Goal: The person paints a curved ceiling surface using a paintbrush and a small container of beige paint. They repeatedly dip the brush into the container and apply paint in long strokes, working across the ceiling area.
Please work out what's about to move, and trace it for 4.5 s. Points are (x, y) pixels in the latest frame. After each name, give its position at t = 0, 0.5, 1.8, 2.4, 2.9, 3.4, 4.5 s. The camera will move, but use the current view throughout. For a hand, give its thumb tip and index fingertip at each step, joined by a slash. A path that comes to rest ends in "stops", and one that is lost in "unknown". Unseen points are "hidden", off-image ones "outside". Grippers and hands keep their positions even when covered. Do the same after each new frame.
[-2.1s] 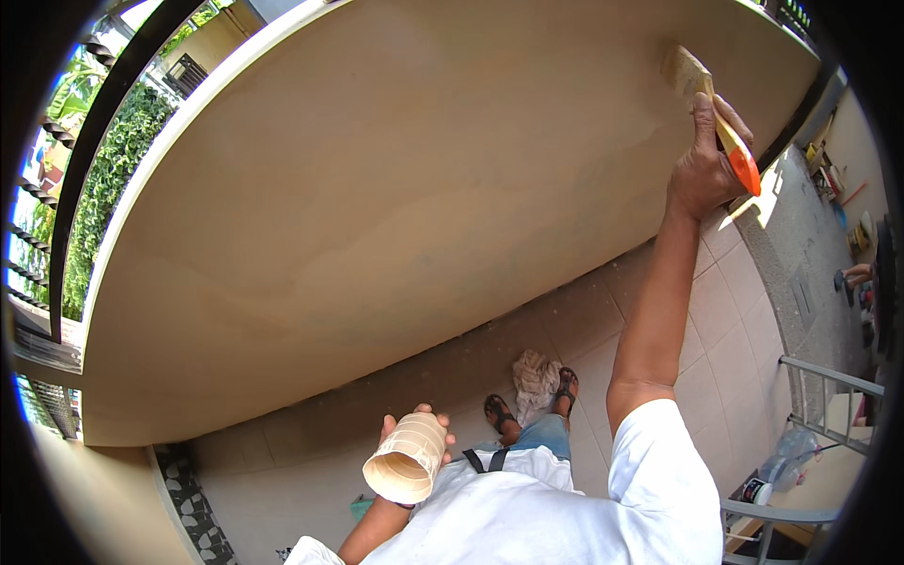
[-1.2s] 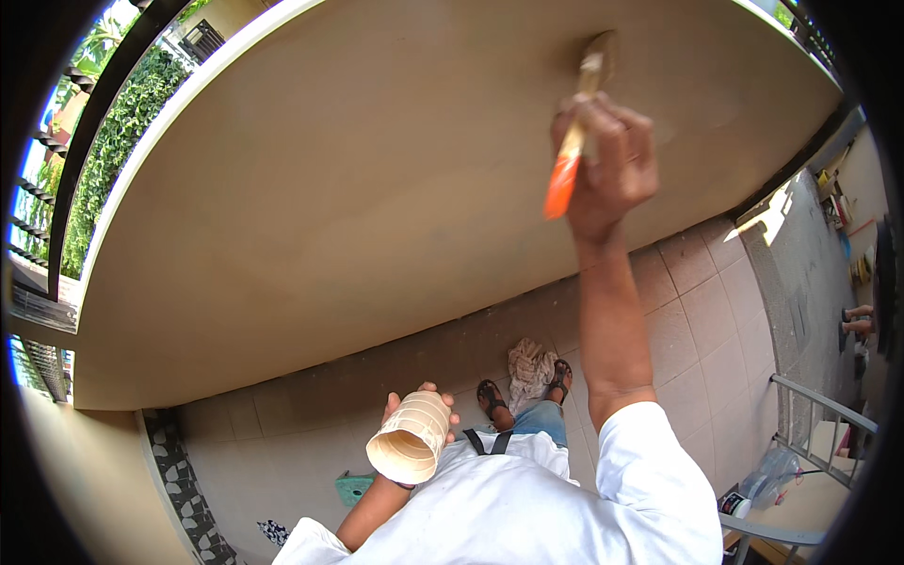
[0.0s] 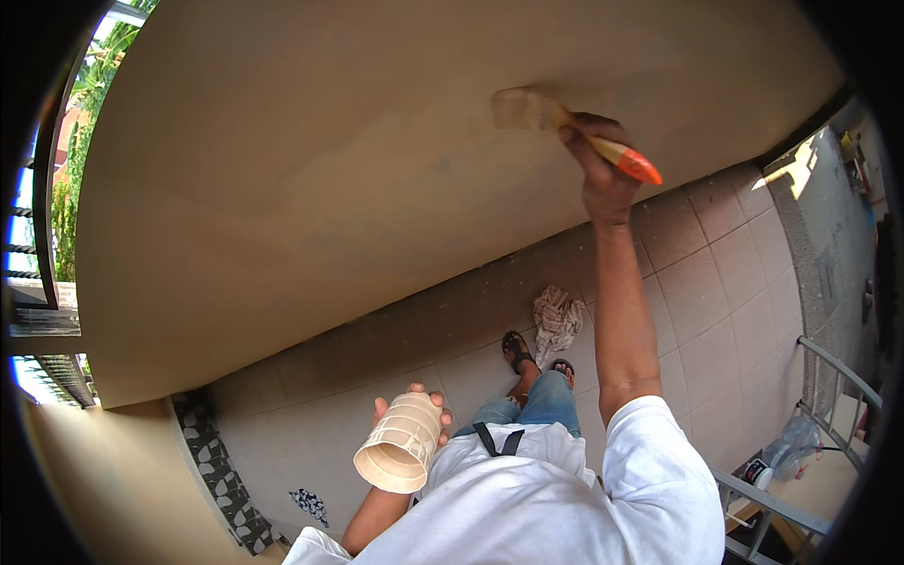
paintbrush with orange-tipped handle: (576, 130) (448, 147) (598, 140) (433, 173) (326, 275) (506, 168) (302, 273)
small plastic paint cup: (398, 444) (404, 448) (387, 425) (376, 425) (356, 421) (342, 425) (327, 424)
left hand: (373, 399)/(415, 390) (378, 409)/(415, 398) (366, 382)/(405, 379) (353, 385)/(390, 379) (335, 381)/(369, 376) (320, 385)/(351, 379) (306, 383)/(338, 379)
right hand: (560, 137)/(563, 131) (442, 158)/(437, 145) (585, 141)/(593, 138) (419, 182)/(408, 175) (330, 280)/(319, 277) (465, 147)/(468, 150) (315, 277)/(303, 278)

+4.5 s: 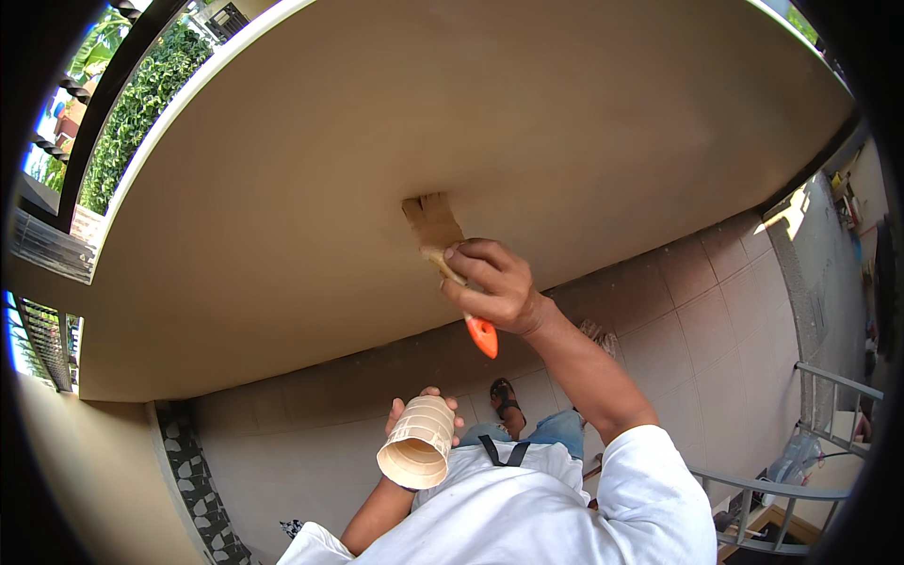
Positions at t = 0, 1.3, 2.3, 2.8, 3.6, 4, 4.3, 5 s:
paintbrush with orange-tipped handle: (451, 271) (547, 171) (645, 181) (612, 207) (644, 352) (638, 360) (612, 379) (612, 340)
small plastic paint cup: (417, 442) (434, 442) (499, 430) (502, 431) (488, 429) (497, 412) stops
left hand: (393, 398)/(433, 394) (416, 397)/(458, 396) (481, 382)/(522, 380) (487, 381)/(527, 381) (469, 380)/(510, 380) (469, 372)/(505, 369) (469, 376)/(502, 368) (463, 382)/(497, 369)
right hand: (460, 278)/(457, 275) (548, 185)/(558, 170) (635, 184)/(643, 180) (607, 212)/(618, 205) (684, 361)/(662, 352) (674, 383)/(660, 375) (632, 405)/(622, 392) (626, 372)/(617, 345)

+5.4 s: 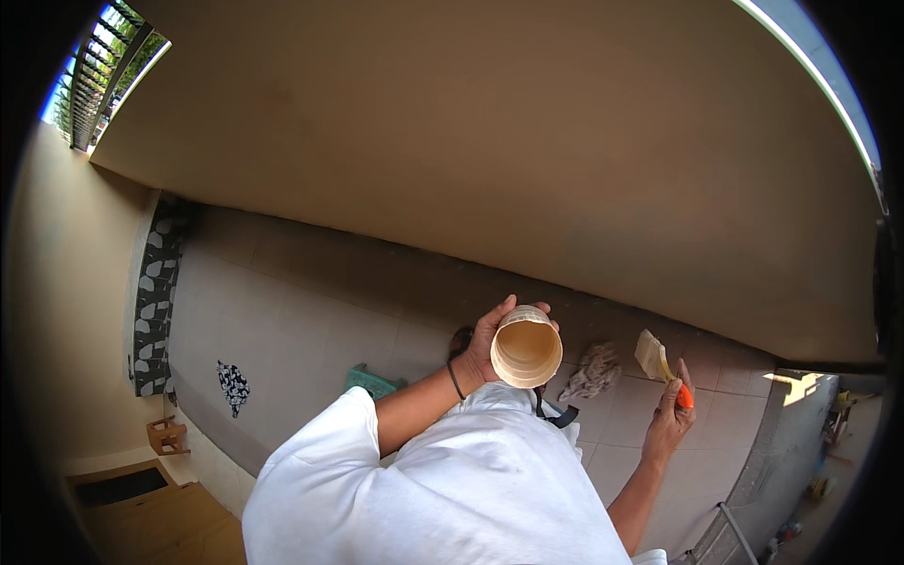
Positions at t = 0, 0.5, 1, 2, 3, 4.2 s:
paintbrush with orange-tipped handle: (664, 370) (608, 333) (566, 275) (483, 201) (511, 192) (465, 311)
small plastic paint cup: (525, 346) (432, 334) (381, 321) (326, 289) (343, 300) (395, 303)
left hand: (508, 293)/(546, 305) (416, 282)/(455, 286) (383, 269)/(423, 283) (348, 247)/(377, 273) (357, 254)/(387, 276) (384, 262)/(405, 276)
right hand: (672, 380)/(679, 363) (647, 349)/(630, 341) (567, 286)/(581, 275) (476, 205)/(483, 197) (504, 193)/(504, 183) (475, 318)/(489, 309)

